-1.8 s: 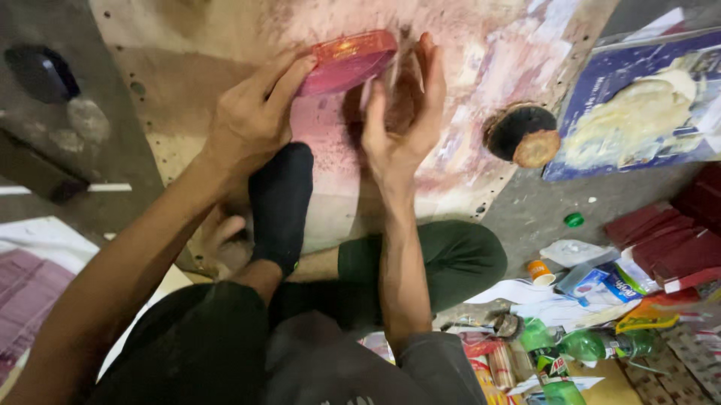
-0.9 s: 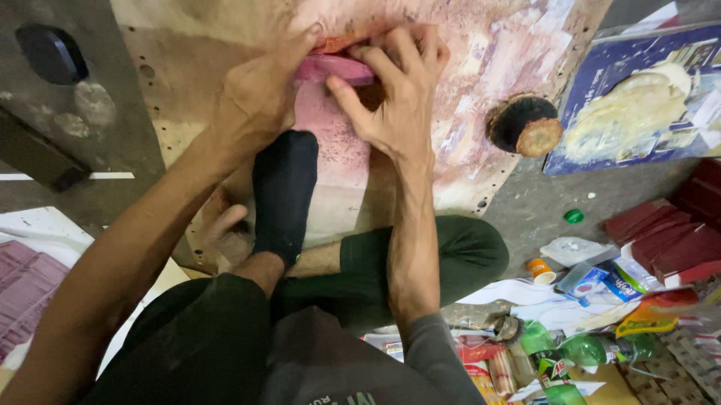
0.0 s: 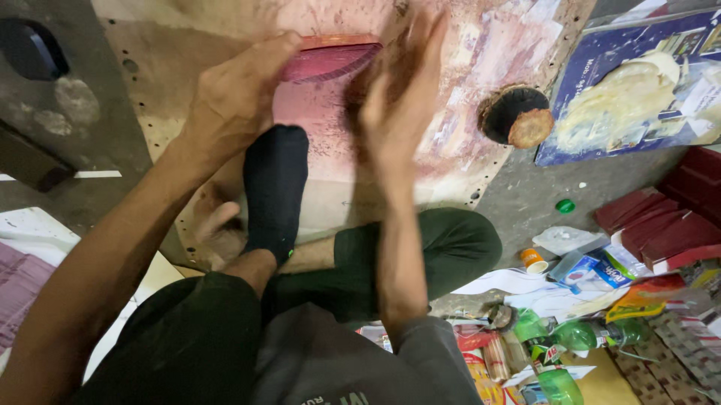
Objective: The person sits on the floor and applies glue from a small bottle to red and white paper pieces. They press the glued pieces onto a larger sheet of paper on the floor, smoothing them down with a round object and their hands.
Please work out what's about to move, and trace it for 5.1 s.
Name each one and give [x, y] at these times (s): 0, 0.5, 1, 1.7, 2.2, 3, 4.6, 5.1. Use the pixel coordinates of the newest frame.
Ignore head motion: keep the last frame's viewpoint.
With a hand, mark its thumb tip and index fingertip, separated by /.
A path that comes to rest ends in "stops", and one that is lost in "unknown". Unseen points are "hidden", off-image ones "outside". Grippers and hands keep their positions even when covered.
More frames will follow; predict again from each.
stack of red and white paper pieces: [330, 56] [394, 62] [383, 65] [396, 51] [395, 49] [395, 47] [388, 47] [395, 44]
left hand: [275, 77]/[291, 48] [365, 63]/[383, 44] [350, 75]/[338, 27] [366, 77]/[385, 56] [352, 70]/[374, 31] [347, 57]/[342, 36] [343, 44]/[332, 12] [352, 73]/[376, 51]
right hand: [370, 69]/[416, 19] [338, 99]/[374, 59] [342, 86]/[422, 52] [398, 70]/[495, 48] [382, 76]/[391, 81] [377, 73]/[388, 77] [374, 68]/[384, 75] [428, 103]/[451, 87]

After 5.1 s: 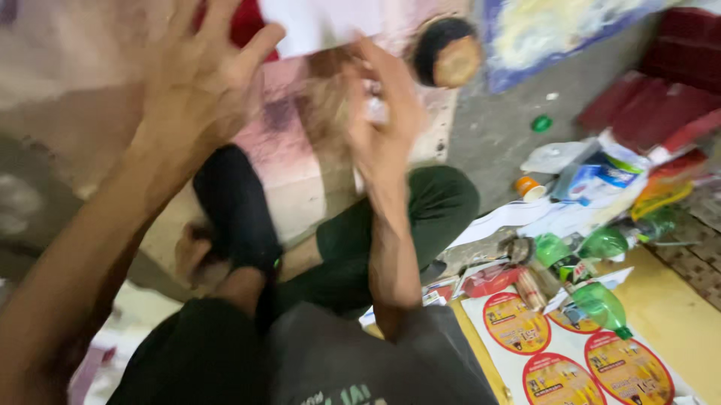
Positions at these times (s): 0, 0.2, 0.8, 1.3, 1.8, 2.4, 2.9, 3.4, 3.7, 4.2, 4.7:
stack of red and white paper pieces: [287, 23] [299, 33] [290, 22] [281, 21] [269, 34] [291, 32] [284, 27] [288, 30] [269, 40] [286, 38] [283, 28]
round black tool with wooden knob: [447, 52] [445, 52] [534, 82] [327, 21] [310, 9] [403, 27] [518, 89] [355, 63] [302, 4] outside [348, 48]
left hand: [259, 70]/[270, 39] [274, 73]/[265, 38] [270, 68]/[261, 38] [286, 63]/outside [283, 73]/outside [285, 71]/outside [278, 70]/outside [289, 72]/outside [281, 73]/outside [286, 87]/[246, 13] [281, 72]/outside
right hand: [347, 72]/[362, 47] [432, 65]/[478, 37] [512, 83]/[557, 64] [366, 52]/[404, 6] [304, 46]/outside [394, 22]/outside [516, 69]/[545, 65] [331, 63]/[365, 7] [303, 43]/outside [360, 27]/outside [340, 63]/[369, 8]

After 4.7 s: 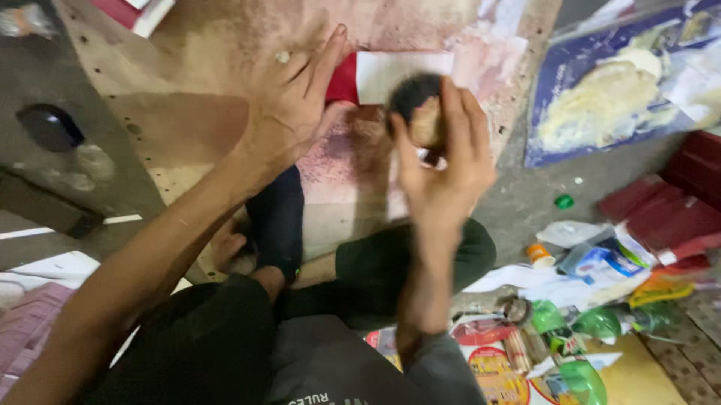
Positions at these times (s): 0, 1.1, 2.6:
stack of red and white paper pieces: [366, 78] [364, 81] [429, 78]
round black tool with wooden knob: [420, 111] [453, 83] [528, 55]
left hand: [348, 107]/[335, 38] [350, 108]/[379, 90] [342, 134]/[327, 54]
right hand: [405, 116]/[446, 82] [455, 93]/[518, 77] [389, 125]/[411, 96]

